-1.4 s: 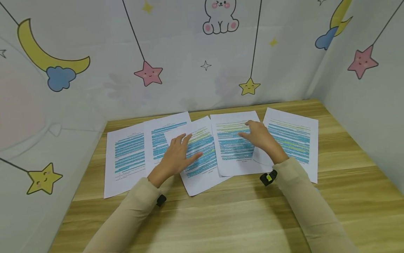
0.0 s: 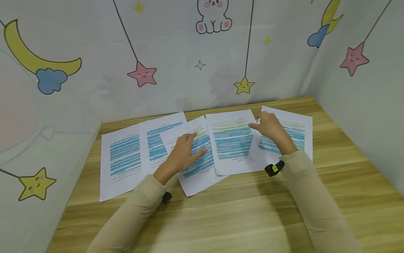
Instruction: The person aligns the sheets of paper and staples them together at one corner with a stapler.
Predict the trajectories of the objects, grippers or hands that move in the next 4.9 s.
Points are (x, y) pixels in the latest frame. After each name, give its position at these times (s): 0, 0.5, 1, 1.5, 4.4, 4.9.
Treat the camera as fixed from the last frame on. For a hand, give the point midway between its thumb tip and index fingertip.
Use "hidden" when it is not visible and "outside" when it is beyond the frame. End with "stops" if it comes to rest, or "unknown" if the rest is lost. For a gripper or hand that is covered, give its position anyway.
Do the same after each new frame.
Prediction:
left hand: (199, 141) (203, 140) (209, 140) (214, 139) (244, 129) (246, 128)
right hand: (248, 122) (256, 121) (267, 119) (279, 120) (306, 132) (306, 132)

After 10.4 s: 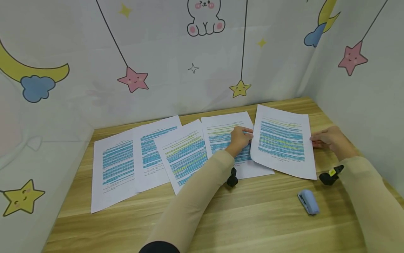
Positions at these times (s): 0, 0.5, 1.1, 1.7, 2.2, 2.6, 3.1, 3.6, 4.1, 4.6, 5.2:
paper sheet with blue highlights and yellow top and middle lines: (282, 141) (281, 140) (280, 140) (275, 138) (271, 137) (266, 137) (262, 139) (257, 141) (254, 145) (249, 149) (243, 157)
left hand: (249, 134) (248, 134) (246, 134) (241, 133) (237, 133) (232, 134) (228, 136) (223, 140) (219, 144) (211, 153) (204, 162)
right hand: (304, 139) (303, 136) (303, 134) (297, 132) (294, 130) (289, 129) (285, 128) (280, 129) (276, 131) (271, 135) (267, 141)

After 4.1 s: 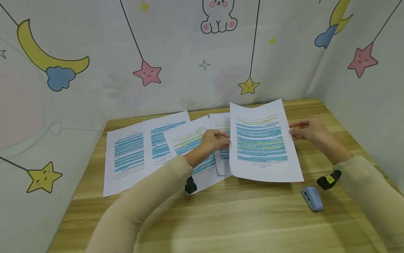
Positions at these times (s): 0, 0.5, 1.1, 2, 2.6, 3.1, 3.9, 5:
paper sheet with blue highlights and yellow top and middle lines: (261, 141) (255, 145) (250, 152) (245, 167) (242, 175) (238, 176) (235, 178) (234, 179)
left hand: (227, 139) (219, 147) (212, 155) (206, 170) (204, 178) (202, 179) (199, 182) (198, 183)
right hand: (283, 128) (278, 132) (275, 138) (269, 150) (265, 157) (259, 160) (256, 162) (257, 164)

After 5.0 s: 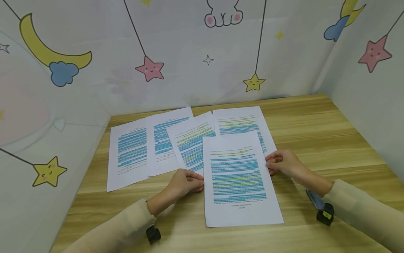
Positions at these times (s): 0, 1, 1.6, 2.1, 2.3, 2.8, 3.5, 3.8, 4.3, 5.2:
left hand: (201, 181) (199, 176) (200, 165) (200, 156) (202, 151) (204, 143) (206, 135) (206, 134) (208, 131) (209, 128)
right hand: (261, 162) (262, 163) (264, 157) (266, 147) (267, 144) (267, 139) (266, 131) (265, 130) (264, 126) (266, 125)

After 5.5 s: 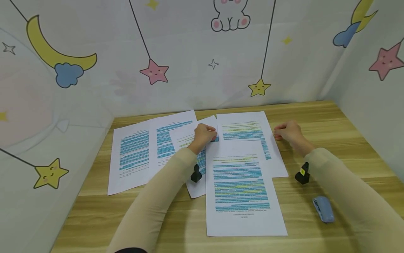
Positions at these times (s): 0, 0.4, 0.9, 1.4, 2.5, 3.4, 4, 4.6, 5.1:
left hand: (212, 132) (213, 132) (215, 131) (216, 131) (216, 128) stops
right hand: (269, 131) (269, 131) (268, 131) (268, 130) (270, 127) (269, 125) (271, 120) stops

